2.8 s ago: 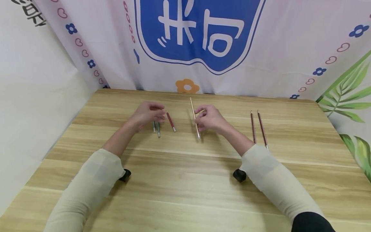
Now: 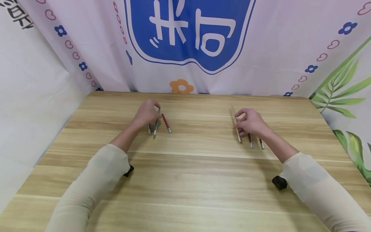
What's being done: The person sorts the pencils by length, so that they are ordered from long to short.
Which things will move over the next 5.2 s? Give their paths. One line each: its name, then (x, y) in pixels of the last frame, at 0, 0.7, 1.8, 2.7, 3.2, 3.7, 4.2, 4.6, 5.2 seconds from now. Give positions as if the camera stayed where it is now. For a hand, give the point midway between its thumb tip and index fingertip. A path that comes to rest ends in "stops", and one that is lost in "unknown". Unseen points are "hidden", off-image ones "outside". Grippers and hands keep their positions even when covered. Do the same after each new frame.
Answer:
medium teal pencil: (157, 122) (167, 120) (181, 121) (198, 123) (210, 124) (219, 125) (224, 126) (226, 126) (228, 127)
left hand: (155, 112) (165, 111) (180, 113) (198, 115) (209, 117) (217, 118) (221, 118) (224, 118) (225, 118)

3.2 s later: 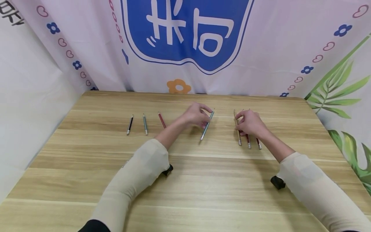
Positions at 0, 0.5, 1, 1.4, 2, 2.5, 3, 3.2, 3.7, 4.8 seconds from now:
medium teal pencil: (208, 125) (217, 125) (221, 126) (223, 126) (224, 127) (225, 127) (226, 128) (226, 128) (227, 128) (225, 131)
left hand: (206, 118) (214, 118) (218, 118) (222, 118) (223, 119) (223, 119) (225, 120) (225, 120) (225, 121) (220, 121)

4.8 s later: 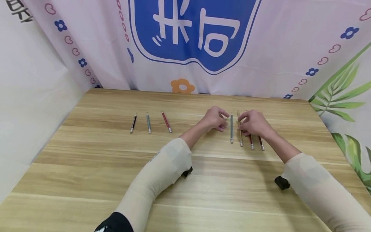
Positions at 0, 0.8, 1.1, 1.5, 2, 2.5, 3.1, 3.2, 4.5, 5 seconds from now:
left hand: (223, 121) (211, 118) (202, 116) (190, 115) (176, 114) (165, 115) (154, 115) (152, 115) (145, 113) (143, 113)
right hand: (232, 125) (224, 121) (218, 121) (210, 121) (201, 120) (193, 121) (183, 121) (180, 121) (158, 120) (160, 122)

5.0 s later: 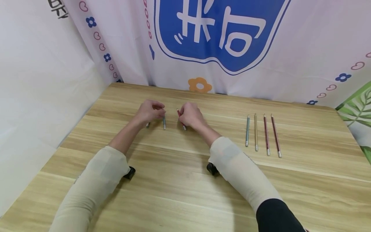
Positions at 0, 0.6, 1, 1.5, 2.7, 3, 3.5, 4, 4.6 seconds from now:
short red pencil: (181, 120) (185, 120) (195, 118) (211, 121) (236, 123) (238, 123) (241, 125) stops
short teal pencil: (164, 121) (164, 121) (164, 121) (164, 121) (164, 121) (164, 121) (174, 116) stops
right hand: (176, 119) (177, 120) (186, 117) (201, 118) (228, 120) (231, 120) (233, 121) stops

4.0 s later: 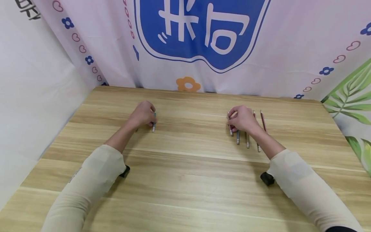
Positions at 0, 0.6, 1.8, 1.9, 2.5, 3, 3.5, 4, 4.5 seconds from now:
short teal pencil: (154, 122) (155, 122) (170, 122) (172, 122) (180, 122) (188, 123) (197, 123) (205, 122) (212, 122)
left hand: (151, 116) (152, 117) (168, 117) (169, 117) (177, 117) (186, 118) (195, 118) (203, 118) (209, 117)

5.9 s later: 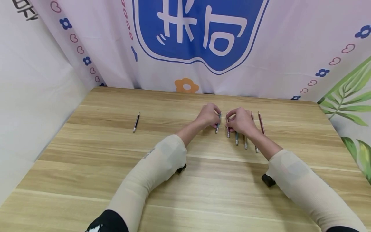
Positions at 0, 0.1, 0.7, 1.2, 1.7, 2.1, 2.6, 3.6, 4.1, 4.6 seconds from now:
left hand: (215, 118) (215, 118) (215, 118) (215, 120) (217, 121) (214, 122) (206, 121) (176, 114) (156, 111) (139, 111)
right hand: (220, 122) (220, 122) (221, 122) (220, 122) (220, 122) (220, 122) (220, 122) (214, 119) stops

